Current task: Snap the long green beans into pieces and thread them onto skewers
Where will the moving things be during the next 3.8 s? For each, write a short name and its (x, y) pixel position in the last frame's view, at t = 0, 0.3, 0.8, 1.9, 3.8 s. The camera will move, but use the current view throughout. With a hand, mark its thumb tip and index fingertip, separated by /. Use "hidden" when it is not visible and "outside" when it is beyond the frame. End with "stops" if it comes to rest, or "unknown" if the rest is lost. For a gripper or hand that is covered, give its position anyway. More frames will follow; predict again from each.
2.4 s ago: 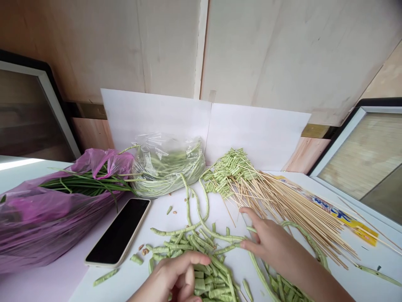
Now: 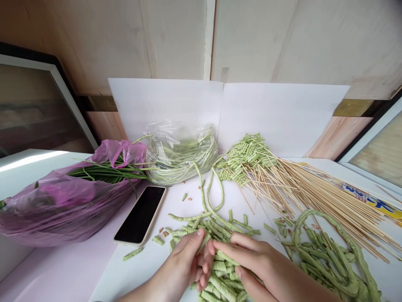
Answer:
long green bean: (227, 258) (231, 270) (228, 263) (229, 261) (240, 288)
bunch of snapped green bean pieces: hidden (207, 244) (215, 252) hidden (217, 288)
left hand: (208, 225)/(214, 254) (221, 247)/(214, 260) (224, 262)/(212, 269) unknown
right hand: (247, 267)/(213, 251) (237, 278)/(231, 260) (230, 261)/(239, 270) (229, 269)/(250, 288) (231, 288)/(249, 299)

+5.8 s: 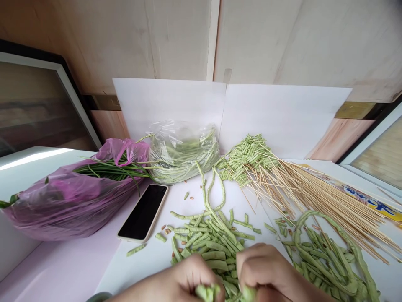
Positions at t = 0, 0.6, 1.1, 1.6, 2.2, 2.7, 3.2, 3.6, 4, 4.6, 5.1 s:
long green bean: (248, 293) (226, 273) (223, 274) (248, 280) (226, 271) (229, 274) (246, 274) (250, 282) (236, 275) (239, 263) (241, 253)
bunch of snapped green bean pieces: (208, 293) (206, 248) (212, 272) (214, 296) (206, 253) (212, 266) (210, 283) (201, 248) (212, 259) (214, 298) (204, 254)
left hand: outside (211, 223)/(214, 251) (231, 295)/(209, 293) (232, 293)/(213, 296) (214, 224)/(211, 253) (242, 284)/(213, 292) outside (213, 226)/(215, 245) (233, 269)/(227, 275) outside (217, 256)/(212, 270)
right hand: (260, 294)/(264, 301) (244, 276)/(234, 267) (225, 292)/outside (248, 290)/(264, 294) (230, 269)/(209, 253) (223, 281)/(229, 288) (253, 282)/(259, 295) (250, 257)/(241, 266) (228, 279)/(231, 271) outside (246, 271)/(229, 264)

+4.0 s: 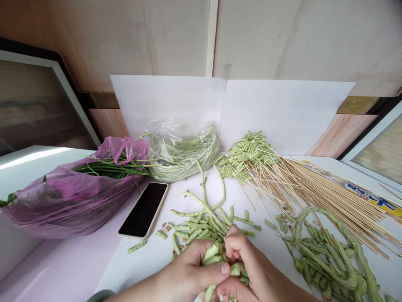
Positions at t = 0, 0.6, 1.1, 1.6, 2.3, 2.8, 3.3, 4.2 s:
long green bean: (236, 270) (239, 259) (241, 249) (226, 263) (226, 286) (235, 279) (244, 271) (247, 248)
bunch of snapped green bean pieces: (212, 255) (214, 293) (204, 250) (206, 249) (211, 274) (206, 279) (199, 284) (201, 241)
left hand: (233, 265)/(227, 270) outside (217, 253)/(212, 266) (223, 235)/(218, 249) outside/(206, 291) unknown
right hand: (228, 274)/(231, 267) outside (246, 267)/(229, 260) (232, 263)/(223, 245) (221, 290)/(241, 293) unknown

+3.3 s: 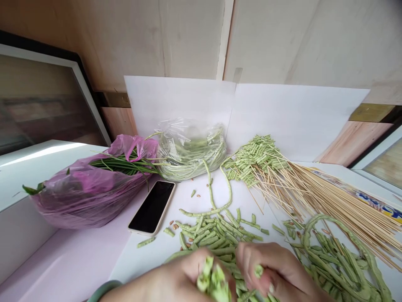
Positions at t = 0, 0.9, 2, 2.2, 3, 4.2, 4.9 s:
long green bean: (259, 272) (262, 249) (264, 274) (265, 280) (241, 266) (260, 275) (252, 276)
bunch of snapped green bean pieces: (214, 281) (212, 240) (226, 298) (221, 290) (218, 253) (223, 276) (217, 253)
left hand: (227, 301)/(218, 298) (220, 230)/(224, 246) outside outside (236, 241)/(233, 261) outside/(225, 300) (235, 243)/(228, 256)
right hand: (265, 277)/(269, 299) (308, 238)/(334, 230) unknown

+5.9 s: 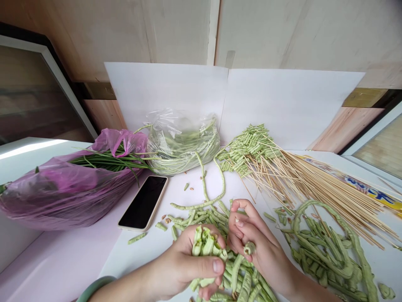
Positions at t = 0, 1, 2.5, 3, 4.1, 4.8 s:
long green bean: (249, 249) (247, 254) (244, 254) (247, 248) (256, 224) hidden
bunch of snapped green bean pieces: (206, 248) (204, 251) (197, 235) (198, 233) (199, 232) (200, 231)
left hand: (225, 266)/(222, 252) (219, 268)/(221, 268) (211, 231)/(205, 232) (212, 238)/(208, 226) (217, 238)/(211, 234) (220, 239)/(213, 231)
right hand: (236, 215)/(232, 220) (234, 217)/(232, 221) (231, 218)/(229, 223) (237, 213)/(231, 223) (257, 196)/(243, 208) (230, 225)/(225, 209)

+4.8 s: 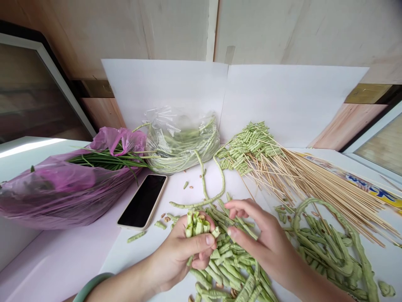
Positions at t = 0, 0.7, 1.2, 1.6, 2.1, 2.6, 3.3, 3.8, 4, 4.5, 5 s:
bunch of snapped green bean pieces: (199, 230) (200, 235) (200, 236) (197, 238) (202, 235) (202, 240) (206, 262) (201, 255) (202, 255) (202, 256) (196, 242)
short green bean piece: (215, 232) (223, 245) (224, 246) (220, 240) (223, 246) (223, 249) (219, 238) (242, 230) (244, 235) (243, 241) (226, 240)
left hand: (218, 238)/(211, 230) (222, 250)/(213, 241) (226, 257)/(209, 244) (222, 247)/(206, 240) (228, 263)/(211, 244) (234, 274)/(207, 249) (228, 270)/(215, 263) (216, 252)/(206, 251) (221, 254)/(207, 254) (221, 257)/(208, 253) (223, 242)/(216, 243)
right hand: (229, 223)/(224, 207) (218, 251)/(219, 252) (217, 246)/(221, 257) (217, 243)/(215, 244) (220, 252)/(218, 254) (218, 252)/(219, 266) (219, 235)/(229, 265) (243, 229)/(241, 252) (241, 235)/(237, 247) (236, 237)/(233, 242) (224, 235)/(230, 242)

